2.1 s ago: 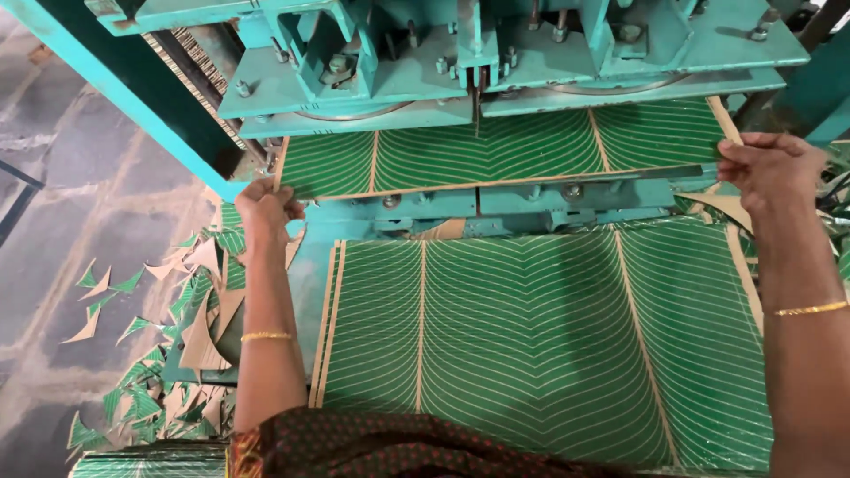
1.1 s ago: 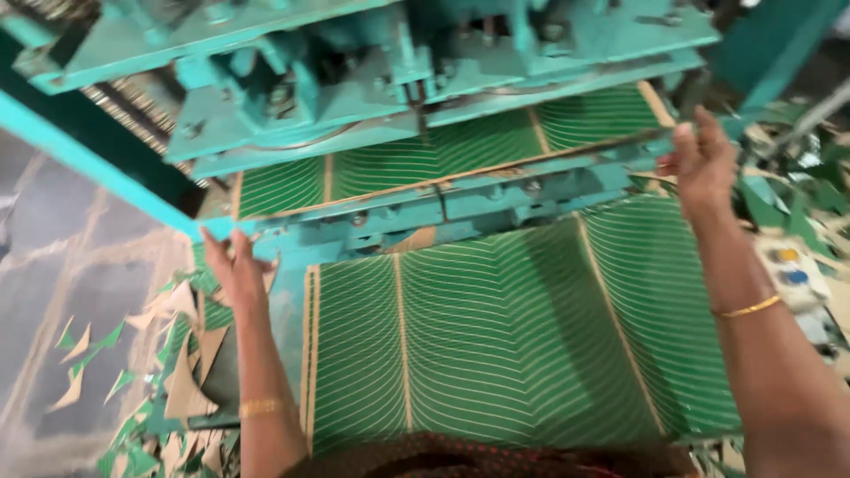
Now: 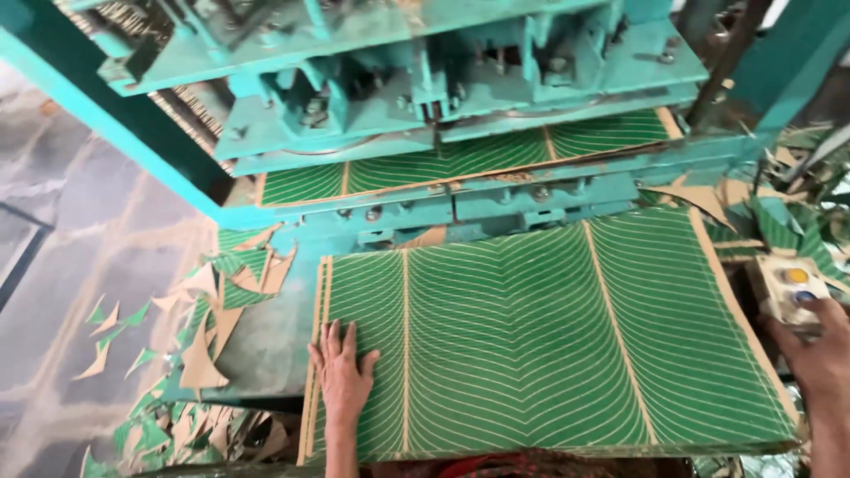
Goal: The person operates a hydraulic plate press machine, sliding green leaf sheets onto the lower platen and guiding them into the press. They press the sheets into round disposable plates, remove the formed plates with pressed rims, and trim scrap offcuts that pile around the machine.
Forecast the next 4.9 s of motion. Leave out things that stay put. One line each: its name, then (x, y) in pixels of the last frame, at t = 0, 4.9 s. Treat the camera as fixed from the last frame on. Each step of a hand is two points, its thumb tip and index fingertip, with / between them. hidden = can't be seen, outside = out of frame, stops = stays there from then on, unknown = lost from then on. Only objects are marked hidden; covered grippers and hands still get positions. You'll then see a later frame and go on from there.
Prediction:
left hand: (375, 351)/(349, 323) (98, 1)/(99, 3)

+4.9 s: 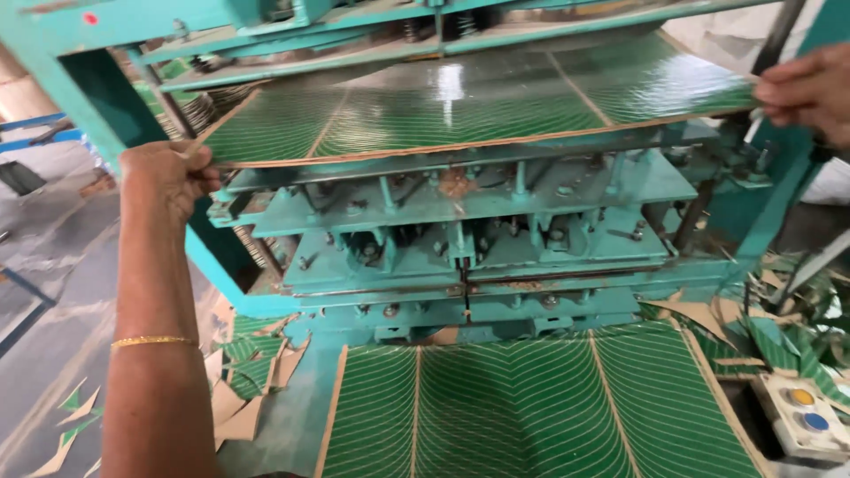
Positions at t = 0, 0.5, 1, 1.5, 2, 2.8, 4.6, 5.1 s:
green leaf-print sheet: (458, 104) (455, 110) (450, 107) (436, 126) (436, 126) hidden hidden hidden
green leaf-print sheet: (521, 418) (521, 418) (521, 418) (521, 418) (521, 418) (521, 418) (536, 460) (534, 457)
left hand: (203, 146)/(201, 145) (223, 152)/(210, 149) (209, 161)/(202, 167) (349, 362)/(315, 332) (390, 436)/(362, 408) (392, 436)/(365, 410) (319, 456)/(311, 461) outside

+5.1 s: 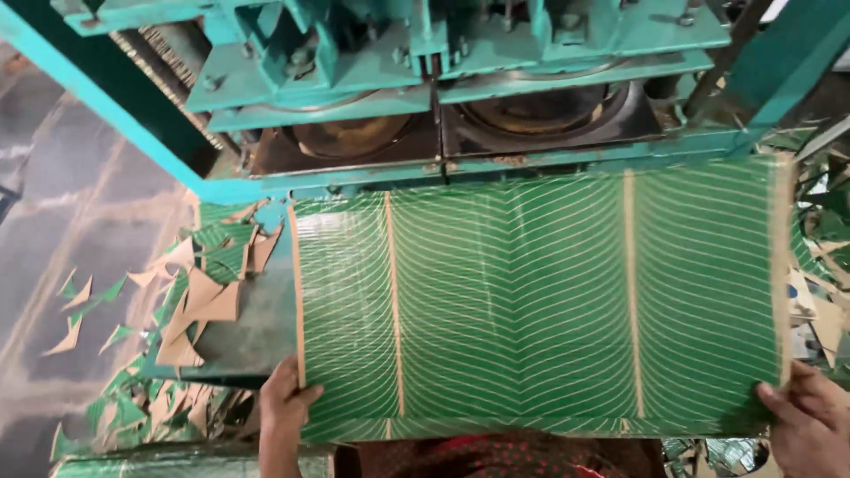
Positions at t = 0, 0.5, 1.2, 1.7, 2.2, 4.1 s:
green leaf-print sheet: (518, 305) (499, 215) (470, 137) (470, 136) (472, 135) hidden
left hand: (319, 389)/(311, 355) (262, 301)/(247, 290) (270, 169)/(267, 160) (270, 167)/(259, 166) (262, 190)/(220, 182) (377, 309)/(350, 284)
right hand: (767, 388)/(780, 372) (767, 273)/(783, 256) (684, 124)/(695, 118) (677, 120)/(681, 119) (694, 149)/(707, 130) (776, 285)/(779, 278)

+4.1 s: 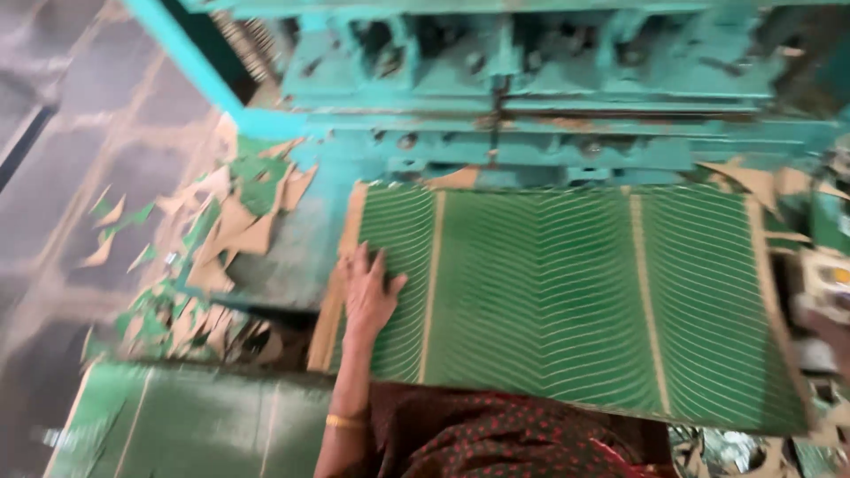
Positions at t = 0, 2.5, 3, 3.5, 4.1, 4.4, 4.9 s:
green leaf-print sheet: (206, 428) (60, 68) outside outside outside outside outside
right hand: (804, 314)/(809, 307) (707, 9)/outside outside outside outside outside outside

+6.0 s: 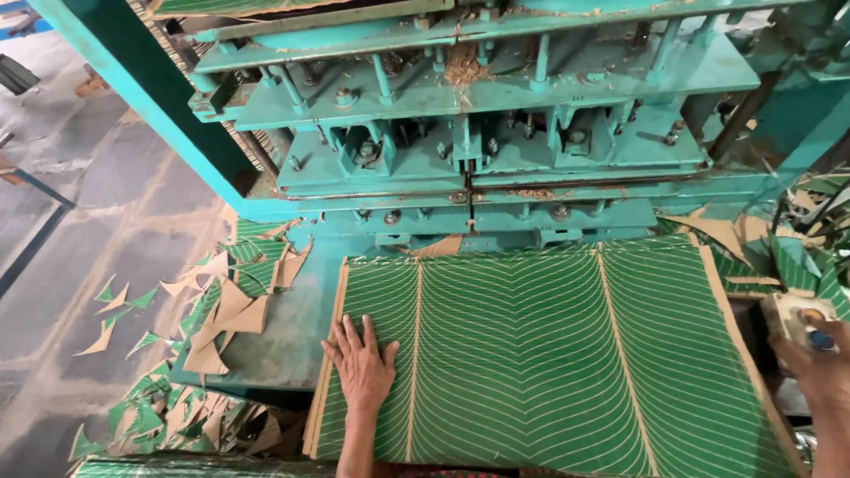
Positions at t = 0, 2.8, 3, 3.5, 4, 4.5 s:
green leaf-print sheet: (518, 361) (547, 345) (544, 327) (486, 346) (468, 363) (493, 248)
left hand: (394, 341)/(362, 316) (332, 351)/(318, 334) (344, 379)/(340, 357) (297, 442)/(288, 409) (277, 464)/(275, 430) (296, 291)/(287, 288)
right hand: (774, 338)/(804, 326) (777, 416)/(793, 445) (766, 429)/(782, 439) (706, 411)/(725, 413) (711, 437)/(725, 430) (725, 296)/(743, 293)

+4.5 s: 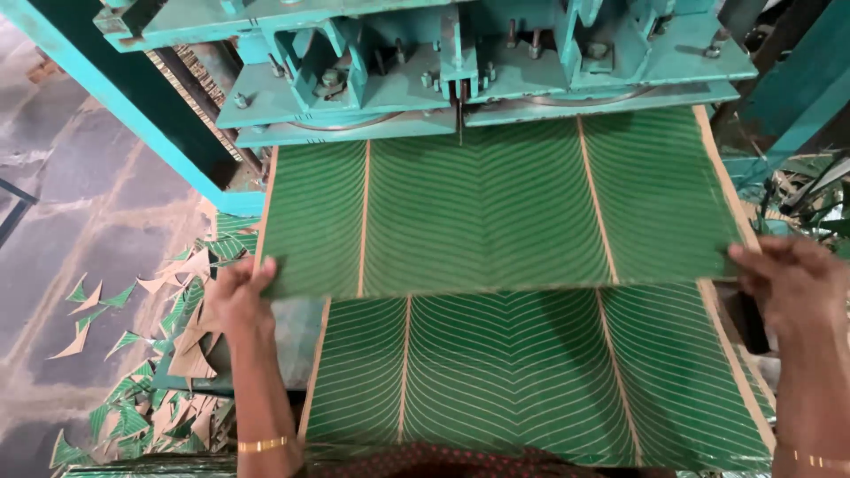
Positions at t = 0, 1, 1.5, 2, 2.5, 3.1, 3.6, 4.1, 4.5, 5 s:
green leaf-print sheet: (485, 206) (470, 150) (478, 139) (478, 139) (478, 139) (478, 139) hidden hidden hidden hidden
green leaf-print sheet: (511, 372) (511, 372) (511, 372) (511, 372) (511, 372) (511, 372) (511, 372) (511, 372) (534, 305) (542, 331)
left hand: (266, 265)/(257, 262) (283, 184)/(275, 182) (285, 199)/(248, 196) (400, 331)/(368, 304) (398, 329)/(367, 302) (403, 322)/(369, 297) (403, 321)/(368, 295) (350, 314)/(336, 298) (320, 336)/(319, 339) (307, 324)/(305, 320)
right hand: (739, 252)/(758, 248) (685, 147)/(690, 146) (695, 164)/(713, 148) (785, 302)/(818, 294) (775, 310)/(810, 306) (774, 312)/(820, 305) (789, 314)/(836, 302) (809, 326)/outside (754, 376)/(781, 386) (787, 379)/(807, 390)

